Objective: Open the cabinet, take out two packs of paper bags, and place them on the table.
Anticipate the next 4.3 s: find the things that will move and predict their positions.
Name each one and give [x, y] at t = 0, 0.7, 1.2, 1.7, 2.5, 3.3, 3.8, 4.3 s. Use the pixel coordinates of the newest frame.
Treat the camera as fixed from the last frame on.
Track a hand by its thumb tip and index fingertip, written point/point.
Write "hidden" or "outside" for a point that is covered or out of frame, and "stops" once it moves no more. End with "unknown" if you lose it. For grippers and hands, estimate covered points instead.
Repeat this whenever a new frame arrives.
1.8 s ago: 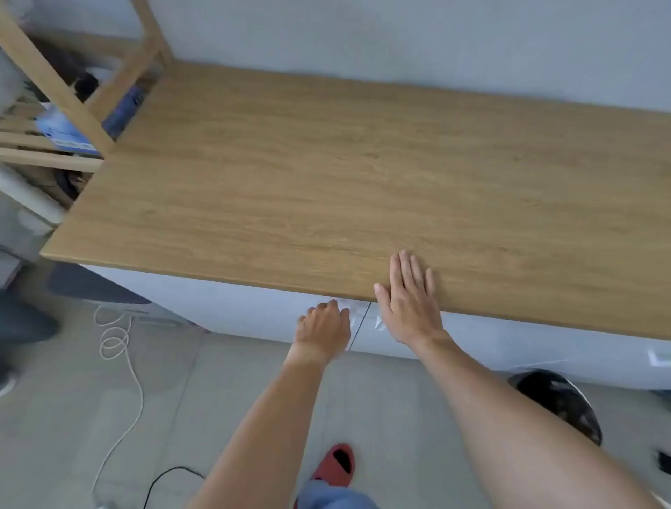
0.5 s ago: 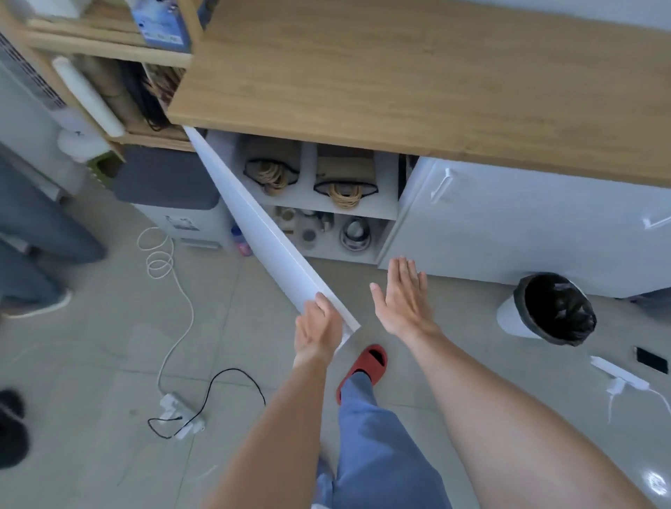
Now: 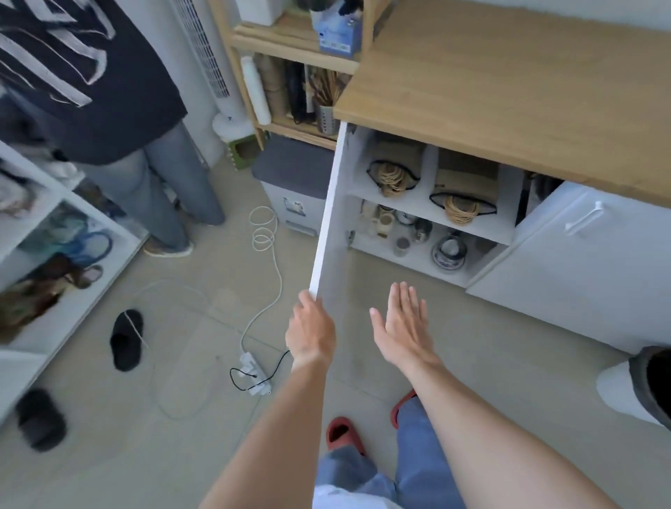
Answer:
white cabinet door: [332, 231] [294, 255] [285, 220] stops
narrow striped plastic pack of paper bags: [396, 160] [396, 160] [396, 160] [394, 155] [387, 207] [431, 132] [453, 71] [455, 52]
left hand: [315, 298]/[311, 306] [293, 286]/[270, 258] [372, 188]/[362, 176] [375, 153]/[371, 156] [379, 202]/[365, 201] [404, 128]/[396, 115] [429, 67]/[417, 67] [432, 53]/[421, 49]
right hand: [377, 307]/[399, 282] [370, 278]/[391, 257] [408, 194]/[423, 188] [405, 158]/[419, 164] [390, 211]/[401, 213] [434, 151]/[450, 157] [457, 75]/[469, 96] [463, 55]/[493, 54]

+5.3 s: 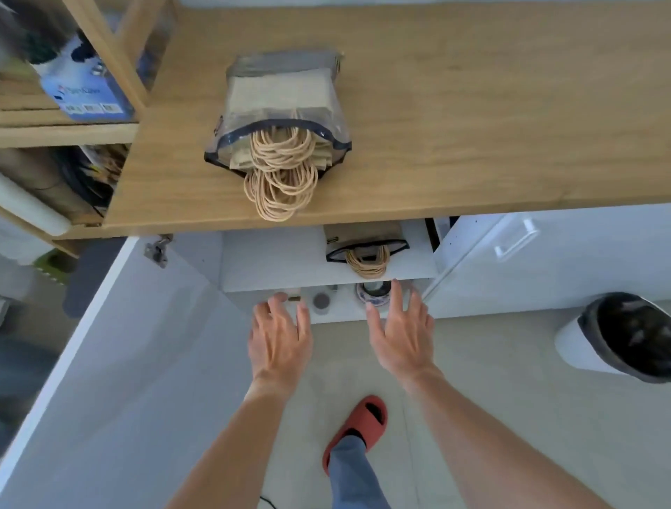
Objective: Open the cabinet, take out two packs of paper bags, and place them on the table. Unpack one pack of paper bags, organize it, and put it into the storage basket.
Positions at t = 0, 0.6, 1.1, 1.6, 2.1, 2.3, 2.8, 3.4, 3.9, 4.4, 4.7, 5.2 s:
narrow striped plastic pack of paper bags: [281, 105] [281, 105] [281, 105] [281, 105] [281, 105] [281, 105] [281, 105] [281, 105] [284, 99] [280, 93] [280, 95] [274, 75]
wide striped plastic pack of paper bags: [364, 237] [357, 221] [360, 263] [392, 373] [479, 232] [464, 147] [430, 104] [428, 93] [432, 98] stops
left hand: [300, 304]/[282, 298] [335, 228]/[326, 232] [337, 269]/[327, 282] [339, 394]/[329, 390] [421, 258]/[390, 245] [415, 154]/[385, 158] [386, 129]/[380, 123] [373, 100]/[361, 105] [305, 150]/[273, 153] [289, 156]/[275, 163] [303, 157]/[294, 180] [270, 115]/[279, 142]
right hand: [372, 303]/[397, 280] [375, 223]/[397, 215] [369, 275]/[402, 256] [412, 410]/[465, 380] [520, 286]/[598, 251] [501, 180]/[566, 158] [460, 111]/[503, 106] [451, 103]/[489, 92] [326, 168]/[333, 161] [326, 158]/[333, 125] [333, 126]/[333, 136] [303, 94]/[303, 111]

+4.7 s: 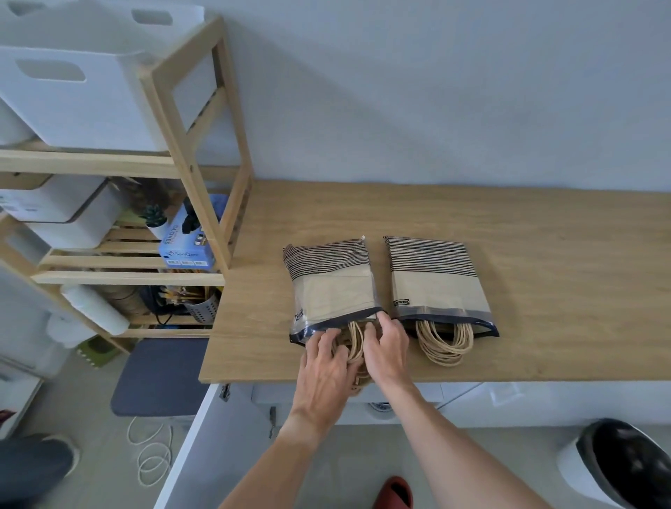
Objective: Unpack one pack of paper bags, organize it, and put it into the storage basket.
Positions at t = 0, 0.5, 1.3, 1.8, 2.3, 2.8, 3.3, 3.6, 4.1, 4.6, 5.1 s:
narrow striped plastic pack of paper bags: [332, 287] [328, 269] [325, 253] stops
stack of brown paper bags: hidden hidden [326, 294] [330, 298] [340, 310] [352, 330] [436, 337] [420, 353] [369, 328] [360, 326] [355, 330]
left hand: [353, 354]/[341, 357] [331, 318]/[329, 319] [344, 342]/[331, 340] [323, 339]/[318, 333] [300, 357]/[312, 354] [326, 380]/[327, 336] [349, 380]/[345, 349] [375, 367]/[373, 348] [367, 320]/[364, 326] [352, 320]/[356, 319] [349, 325]/[347, 314]
right hand: [372, 326]/[371, 328] [352, 300]/[351, 307] [328, 286]/[351, 292] [333, 305]/[354, 309] [346, 330]/[356, 327] [378, 356]/[377, 346] [450, 376]/[454, 358] [439, 388]/[441, 364] [368, 367]/[367, 325] [352, 309]/[365, 301] [354, 308]/[359, 303]

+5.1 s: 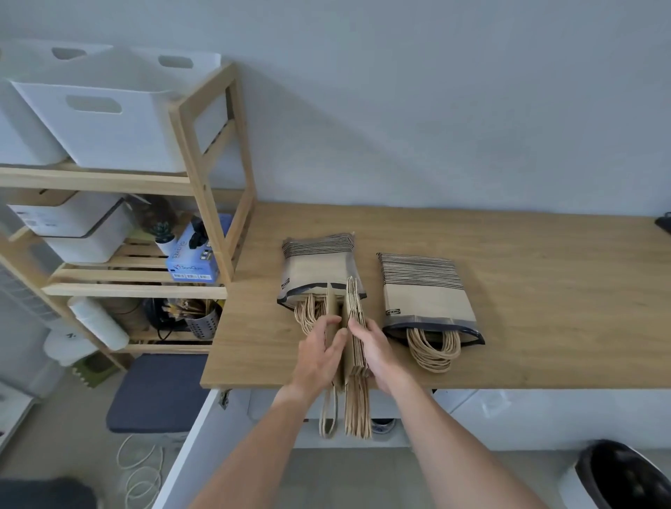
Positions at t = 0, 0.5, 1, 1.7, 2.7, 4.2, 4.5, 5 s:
stack of brown paper bags: [349, 334] [350, 333] [349, 332] [351, 332] [347, 337] [355, 332] [359, 324] [353, 326]
left hand: [343, 329]/[341, 319] [335, 337]/[344, 308] [358, 332]/[344, 313] [344, 334]/[342, 314] [359, 341]/[345, 316] [344, 348]/[327, 320] [337, 326]/[328, 317] [353, 323]/[315, 284]
right hand: [348, 312]/[353, 310] [352, 319]/[352, 314] [348, 319]/[350, 313] [354, 313]/[356, 312] [353, 315]/[352, 318] [372, 331]/[359, 335] [385, 289]/[367, 298] [392, 284]/[386, 296]

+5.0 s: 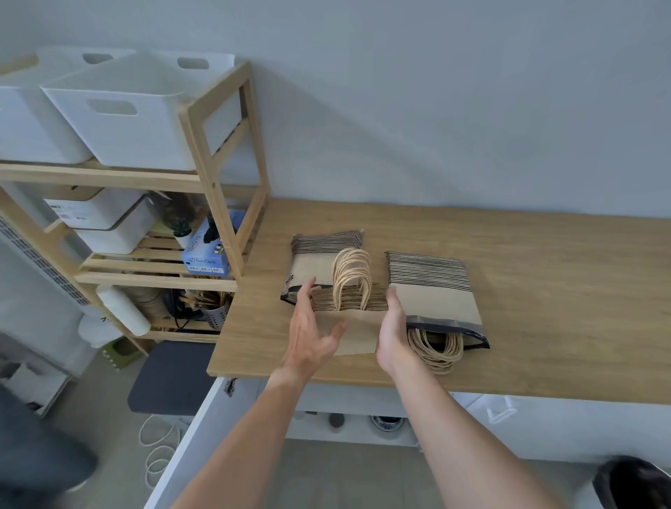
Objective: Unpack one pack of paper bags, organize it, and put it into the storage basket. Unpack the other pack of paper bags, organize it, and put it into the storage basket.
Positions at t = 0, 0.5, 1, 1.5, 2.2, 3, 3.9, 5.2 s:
stack of brown paper bags: [350, 323] [345, 324] [348, 326] [365, 102] outside [15, 66] [48, 103] hidden
left hand: [349, 321]/[314, 281] [334, 320]/[331, 294] [341, 334]/[342, 312] [358, 109]/[351, 80] outside outside/[3, 72] [10, 82]/[17, 68] [175, 58]/[160, 48]
right hand: [390, 284]/[387, 295] [354, 309]/[357, 283] [371, 325]/[367, 317] [390, 97]/[384, 89] outside [56, 64]/[50, 65] [66, 124]/[75, 112] [223, 91]/[243, 69]

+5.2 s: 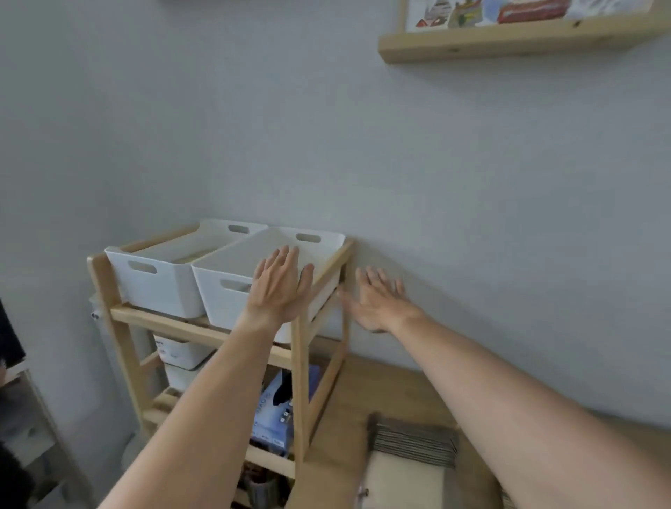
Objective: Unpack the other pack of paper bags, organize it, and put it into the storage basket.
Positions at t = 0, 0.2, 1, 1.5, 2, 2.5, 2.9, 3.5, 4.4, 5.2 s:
left hand: [308, 264]/[296, 251] [390, 328]/[374, 302] outside outside outside outside outside outside outside outside
right hand: [341, 290]/[361, 266] [424, 368]/[440, 335] outside outside outside outside outside outside outside outside

